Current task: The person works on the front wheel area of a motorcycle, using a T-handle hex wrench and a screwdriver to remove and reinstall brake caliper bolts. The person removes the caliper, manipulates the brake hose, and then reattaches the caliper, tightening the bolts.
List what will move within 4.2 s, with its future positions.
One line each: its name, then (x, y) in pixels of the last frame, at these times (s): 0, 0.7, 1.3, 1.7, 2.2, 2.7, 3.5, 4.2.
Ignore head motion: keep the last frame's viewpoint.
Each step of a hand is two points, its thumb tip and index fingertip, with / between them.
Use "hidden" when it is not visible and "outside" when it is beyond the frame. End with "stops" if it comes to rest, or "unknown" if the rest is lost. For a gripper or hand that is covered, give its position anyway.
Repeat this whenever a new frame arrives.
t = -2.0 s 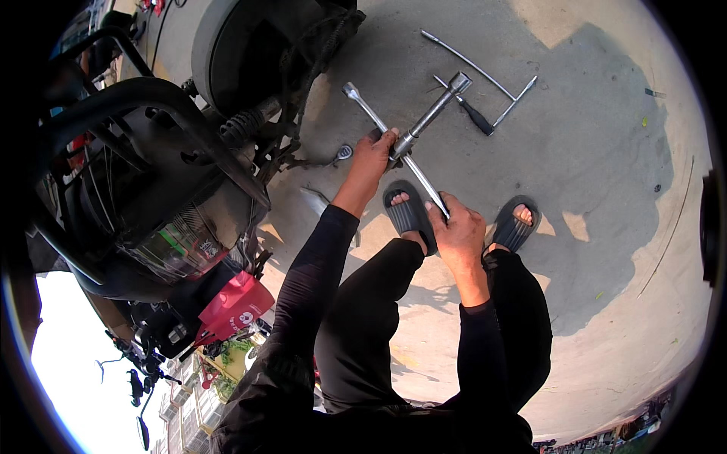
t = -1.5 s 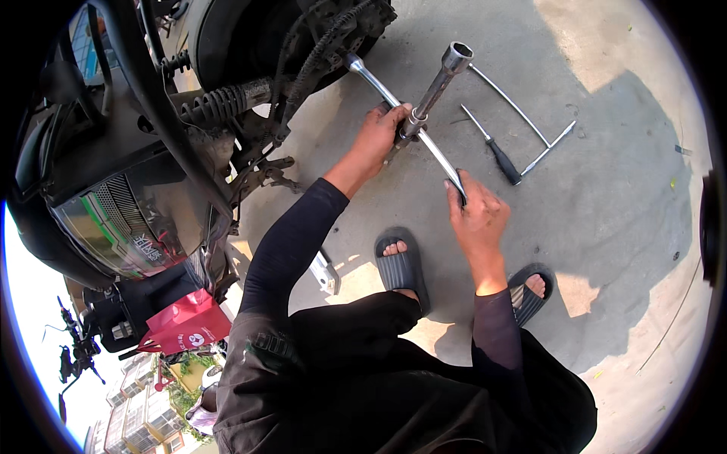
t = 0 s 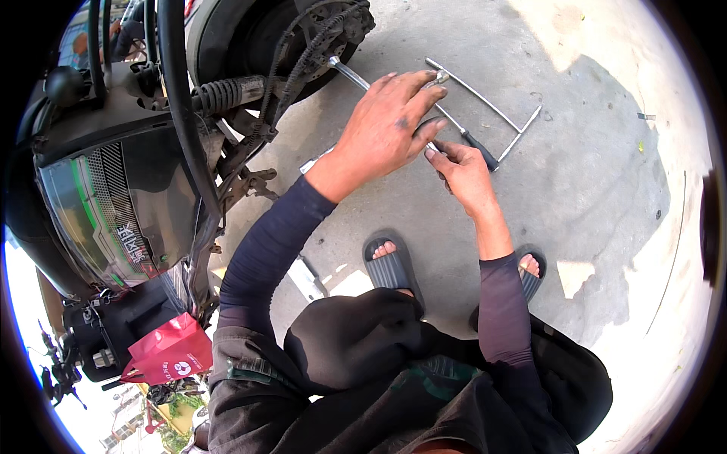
chrome four-way cross wrench: (402, 118) (366, 113) (392, 114) (394, 112) (382, 104) (407, 106) (380, 98) (381, 106)
left hand: (424, 129)/(420, 91) (454, 101)/(437, 86) (422, 48)/(404, 31) (460, 118)/(451, 90) (349, 43)/(352, 66) (478, 7)/(459, 8) (379, 122)/(373, 146) (365, 137)/(353, 165)
right hand: (427, 154)/(426, 148) (407, 165)/(405, 151) (423, 163)/(422, 160) (432, 152)/(429, 148) (446, 133)/(447, 135) (436, 142)/(444, 145) (424, 69)/(380, 41) (393, 52)/(406, 48)

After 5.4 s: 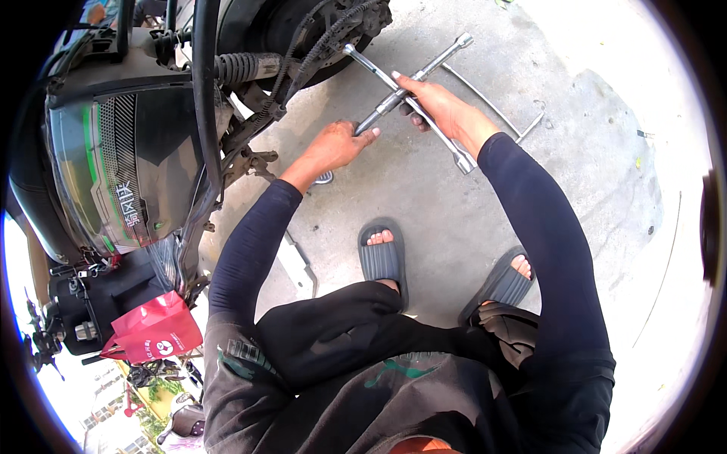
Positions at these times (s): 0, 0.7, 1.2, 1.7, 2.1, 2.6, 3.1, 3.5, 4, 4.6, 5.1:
chrome four-way cross wrench: (399, 94) (406, 91) (399, 87) (405, 88) (405, 93) (396, 92) (388, 94) (406, 116) (578, 98) (580, 108) (569, 112)
left hand: (378, 133)/(348, 149) (403, 130)/(391, 138) (409, 131)/(389, 147) (407, 124)/(390, 143) (409, 124)/(395, 139) (394, 133)/(381, 146) (378, 139)/(361, 155) (390, 149)/(371, 157) (283, 262)/(280, 260) (299, 261)/(277, 273) (320, 223)/(301, 221)
right hand: (387, 89)/(397, 105) (387, 100)/(409, 108) (391, 87)/(414, 99) (425, 39)/(433, 36) (428, 42)/(434, 40) (406, 35)/(414, 36) (428, 37)/(430, 36) (451, 72)/(457, 74) (607, 127)/(614, 129) (585, 132)/(587, 133) (507, 140)/(509, 131)

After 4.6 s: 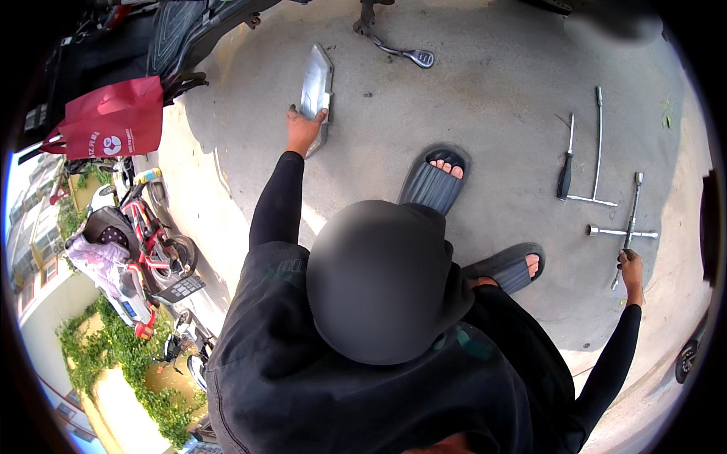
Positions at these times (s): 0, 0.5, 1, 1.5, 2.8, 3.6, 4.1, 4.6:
black-handled screwdriver: (569, 157) (569, 157) (565, 154) (567, 153) (585, 165) (569, 163) (504, 139) (549, 129)
small metal bolt: hidden hidden hidden hidden (523, 80) (543, 99) (457, 100) (511, 75)
left hand: (318, 114)/(285, 110) (373, 96)/(355, 80) (367, 96)/(352, 94) (365, 92)/(353, 86) (514, 72)/(525, 73) (541, 95)/(544, 101) (453, 98)/(465, 102) (499, 76)/(518, 75)
right hand: (616, 247)/(615, 248) (580, 193)/(585, 189) (556, 179)/(569, 172) (549, 176)/(562, 166) (565, 200)/(570, 168) (577, 187)/(569, 183) (523, 170)/(526, 152) (545, 160)/(545, 144)

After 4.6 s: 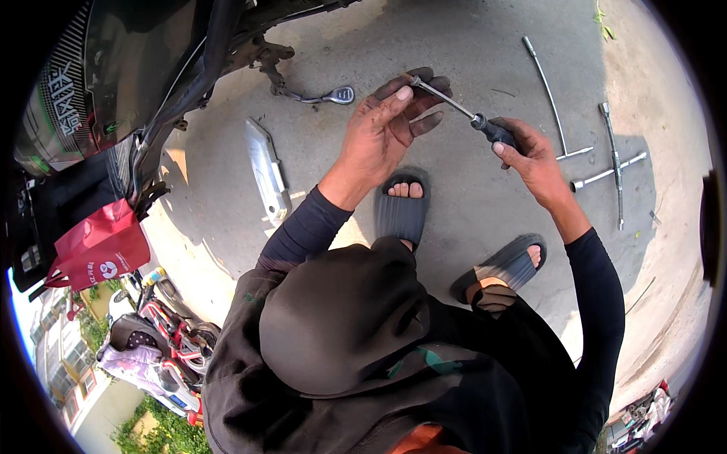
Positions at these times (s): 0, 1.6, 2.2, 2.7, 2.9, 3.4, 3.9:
black-handled screwdriver: (477, 120) (480, 167) (517, 134) stops
long T-handle socket wrench: (551, 95) (551, 95) (551, 94) (563, 107) (548, 115) (540, 111) (517, 106)
small metal bolt: (415, 81) (356, 123) (450, 36) (478, 1) (474, 3) (464, 5) hidden
left hand: (401, 90)/(424, 75) (347, 123)/(354, 119) (448, 33)/(449, 37) outside/(476, 2) outside/(477, 2) outside/(466, 7) outside
right hand: (494, 147)/(490, 127) (487, 192)/(496, 180) (556, 135)/(558, 140) (560, 183)/(547, 158) (550, 179)/(540, 158) (549, 185)/(551, 162) (532, 174)/(517, 155)

